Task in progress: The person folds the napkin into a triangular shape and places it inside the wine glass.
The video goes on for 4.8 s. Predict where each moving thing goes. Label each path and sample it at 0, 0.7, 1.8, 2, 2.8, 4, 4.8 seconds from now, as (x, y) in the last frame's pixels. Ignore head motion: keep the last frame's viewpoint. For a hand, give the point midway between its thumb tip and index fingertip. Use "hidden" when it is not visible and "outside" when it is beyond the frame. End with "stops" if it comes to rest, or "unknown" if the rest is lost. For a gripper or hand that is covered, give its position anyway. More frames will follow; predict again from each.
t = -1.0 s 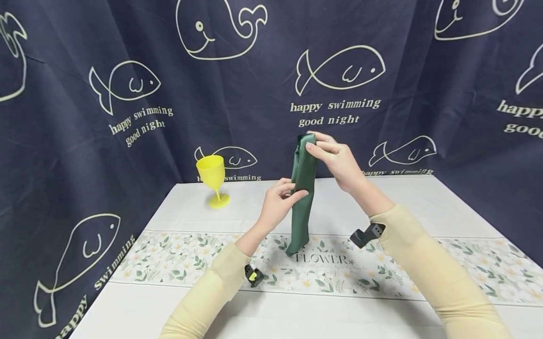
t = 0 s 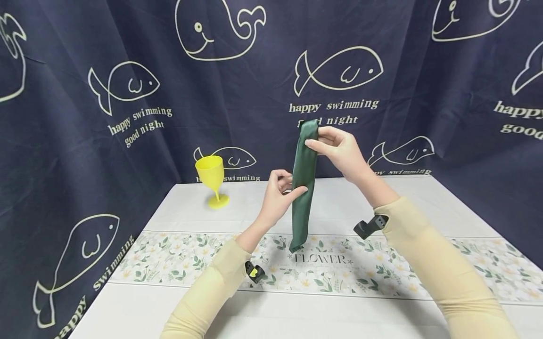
dark green napkin: (304, 184) (303, 186) (303, 186) (307, 186) (305, 185) (315, 184) (327, 185)
left hand: (304, 181) (309, 187) (310, 185) (311, 188) (310, 186) (260, 175) (226, 177)
right hand: (313, 139) (316, 135) (305, 165) (306, 165) (306, 170) (315, 170) (328, 171)

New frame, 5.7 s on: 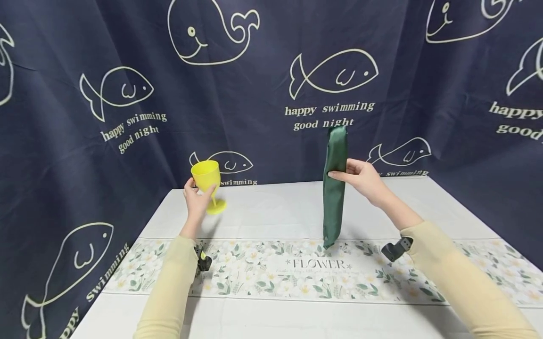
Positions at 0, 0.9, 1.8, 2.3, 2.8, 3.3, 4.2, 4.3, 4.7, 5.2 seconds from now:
yellow plastic wine glass: (209, 184) (208, 184) (209, 188) (223, 190) (230, 191) (239, 191) (262, 197) (264, 197) (274, 199) (285, 201)
left hand: (207, 182) (203, 176) (210, 179) (223, 181) (230, 181) (241, 181) (263, 187) (266, 188) (276, 190) (287, 192)

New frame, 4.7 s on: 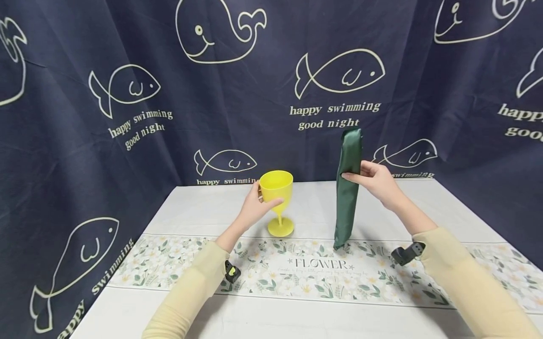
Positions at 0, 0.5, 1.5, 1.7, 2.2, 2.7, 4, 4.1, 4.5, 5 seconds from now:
dark green napkin: (347, 188) (347, 189) (352, 188) (352, 188) (349, 186) (346, 183) (336, 174) (335, 174) (330, 176) (327, 183)
yellow plastic wine glass: (277, 198) (289, 200) (300, 207) stops
left hand: (280, 189) (291, 192) (303, 199) stops
right hand: (350, 173) (348, 174) (352, 174) (350, 174) (345, 167) (338, 172) (330, 174) (328, 175) (322, 176) (320, 184)

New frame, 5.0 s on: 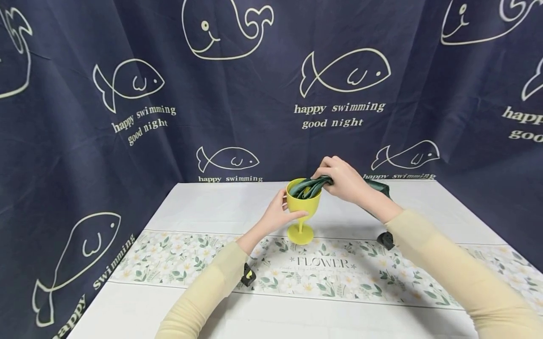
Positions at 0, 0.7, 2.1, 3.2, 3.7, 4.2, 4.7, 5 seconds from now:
left hand: (305, 199) (305, 199) (305, 200) (305, 199) (305, 195) (304, 182) (314, 175) (327, 177)
right hand: (324, 183) (328, 184) (345, 180) (336, 184) (338, 184) (345, 189) (347, 194) (347, 195)

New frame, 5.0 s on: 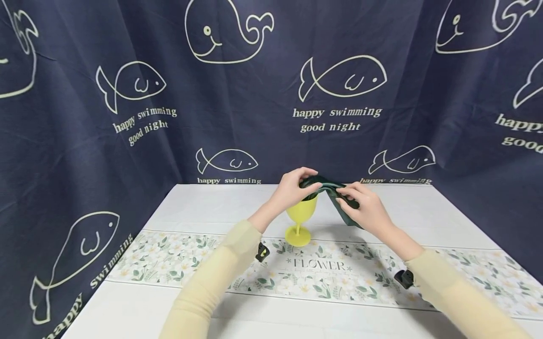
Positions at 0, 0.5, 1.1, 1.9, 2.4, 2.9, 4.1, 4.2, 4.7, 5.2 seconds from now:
dark green napkin: (327, 186) (329, 187) (325, 185) (320, 182) (309, 178) (299, 184) (293, 191) stops
left hand: (324, 179) (323, 181) (315, 173) (306, 160) (299, 159) (294, 157) (275, 157) (276, 159) (301, 185) (306, 197)

